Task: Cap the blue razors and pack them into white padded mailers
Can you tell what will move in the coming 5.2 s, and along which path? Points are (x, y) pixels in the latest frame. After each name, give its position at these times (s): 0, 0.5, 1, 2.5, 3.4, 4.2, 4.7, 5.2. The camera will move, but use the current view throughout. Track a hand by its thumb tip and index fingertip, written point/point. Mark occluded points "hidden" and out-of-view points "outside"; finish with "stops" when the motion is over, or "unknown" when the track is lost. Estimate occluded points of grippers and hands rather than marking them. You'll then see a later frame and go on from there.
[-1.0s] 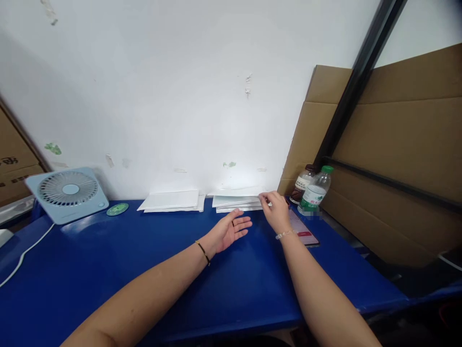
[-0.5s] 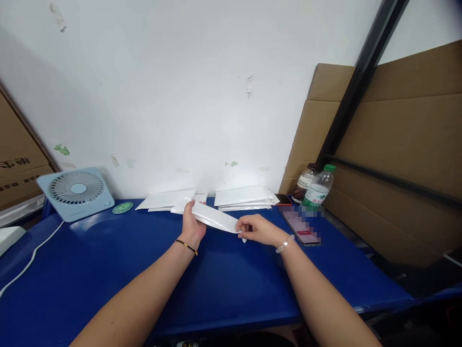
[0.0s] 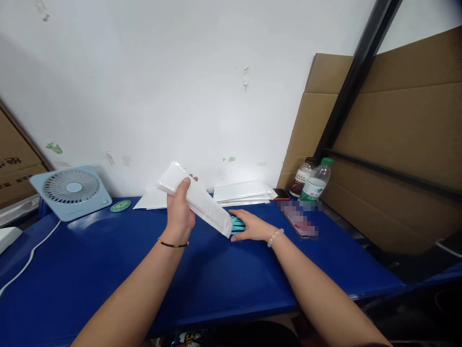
white padded mailer: (198, 200) (185, 178) (135, 247) stops
bunch of blue razors: (238, 226) (222, 230) (236, 232) (241, 233) stops
left hand: (188, 178)/(186, 176) (194, 194)/(185, 174) (212, 225)/(215, 216) (222, 222)/(219, 224) (221, 221)/(218, 223) (218, 220)/(216, 222) (222, 221)/(221, 218) (223, 214)/(222, 218)
right hand: (234, 243)/(228, 211) (228, 244)/(222, 220) (241, 226)/(233, 219) (231, 224)/(233, 224) (240, 221)/(245, 219) (243, 220)/(247, 219) (244, 233)/(245, 230) (245, 217)/(247, 218)

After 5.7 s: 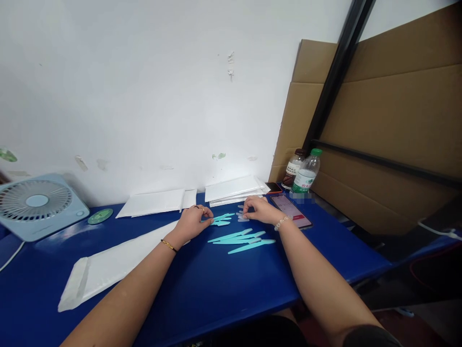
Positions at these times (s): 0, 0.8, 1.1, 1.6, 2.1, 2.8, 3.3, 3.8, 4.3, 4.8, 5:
left hand: (214, 220)/(213, 218) (218, 211)/(223, 221) (210, 216)/(208, 221) (214, 221)/(213, 220) (213, 219)/(213, 222) (216, 216)/(218, 217) (216, 226)/(217, 214) (224, 228)/(225, 220) (214, 219)/(218, 229) (210, 220)/(210, 228) (210, 220)/(211, 228)
right hand: (243, 216)/(245, 215) (242, 224)/(242, 223) (248, 219)/(247, 218) (257, 238)/(257, 233) (246, 220)/(245, 219) (239, 233)/(240, 231) (247, 221)/(247, 217) (250, 243)/(249, 240) (237, 211)/(238, 209) (234, 206)/(234, 206) (232, 209)/(235, 208)

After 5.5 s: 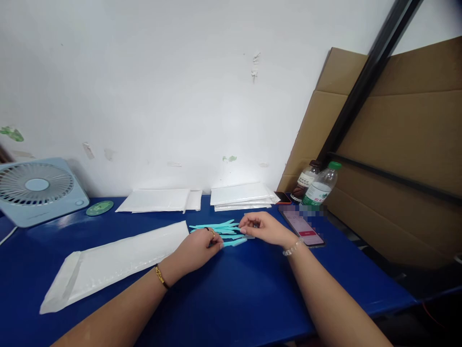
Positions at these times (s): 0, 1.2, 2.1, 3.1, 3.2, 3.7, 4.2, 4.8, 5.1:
left hand: (223, 244)/(221, 251) (216, 230)/(216, 235) (214, 231)/(209, 240) (221, 240)/(218, 246) (218, 238)/(218, 240) (211, 237)/(210, 240) (205, 236)/(206, 242) (213, 242)/(211, 249) (209, 233)/(209, 232)
right hand: (242, 233)/(242, 232) (244, 233)/(241, 234) (254, 232)/(252, 232) (249, 240)/(245, 242) (256, 234)/(251, 233) (255, 236)/(252, 235) (250, 231)/(245, 234) (243, 236)/(240, 239) (254, 225)/(250, 226)

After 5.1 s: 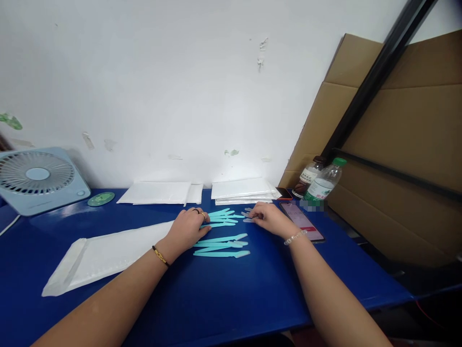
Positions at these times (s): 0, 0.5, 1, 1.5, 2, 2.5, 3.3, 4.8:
left hand: (210, 226)/(209, 225) (209, 226)/(205, 230) (215, 228)/(214, 228) (209, 223)/(206, 225) (208, 221)/(206, 224) (206, 214)/(202, 217) (211, 229)/(207, 231) (204, 217)/(204, 217)
right hand: (255, 219)/(250, 220) (242, 226)/(243, 227) (250, 220)/(247, 222) (261, 222)/(259, 221) (253, 207)/(256, 206) (252, 206)/(254, 204) (247, 212)/(249, 219) (255, 212)/(254, 211)

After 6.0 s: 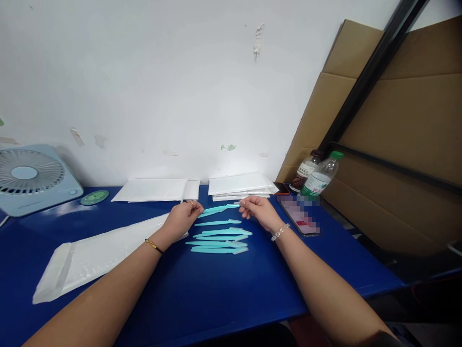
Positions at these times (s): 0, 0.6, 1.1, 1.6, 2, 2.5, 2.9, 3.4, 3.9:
clear razor cap: hidden hidden hidden (247, 202) (240, 203) (233, 209) (234, 205) hidden hidden
left hand: (203, 208)/(200, 215) (203, 208)/(200, 215) (209, 217)/(204, 222) (202, 214)/(200, 216) (199, 209)/(198, 215) (203, 210)/(203, 215) (202, 209)/(201, 215) (217, 241)/(214, 214) (217, 243)/(217, 239)
right hand: (241, 201)/(242, 206) (243, 199)/(243, 204) (244, 201)/(244, 206) (249, 204)/(249, 207) (244, 202)/(240, 202) (238, 206)/(233, 205) (239, 204)/(236, 203) (231, 235)/(226, 209) (231, 244)/(226, 237)

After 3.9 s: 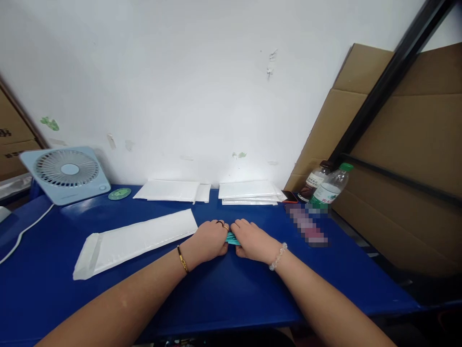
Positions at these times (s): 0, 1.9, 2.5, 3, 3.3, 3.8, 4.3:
white padded mailer: (136, 242) hidden (207, 243) (207, 243) (207, 243) (210, 237) (208, 229)
bunch of blue razors: (231, 238) (247, 211) (254, 207) (239, 216) (261, 230) (280, 205) (272, 201)
right hand: (238, 246)/(235, 238) (238, 216)/(237, 213) (243, 213)/(242, 212) (240, 241)/(239, 205) (242, 234)/(240, 221) (274, 191)/(276, 194) (264, 196)/(268, 201)

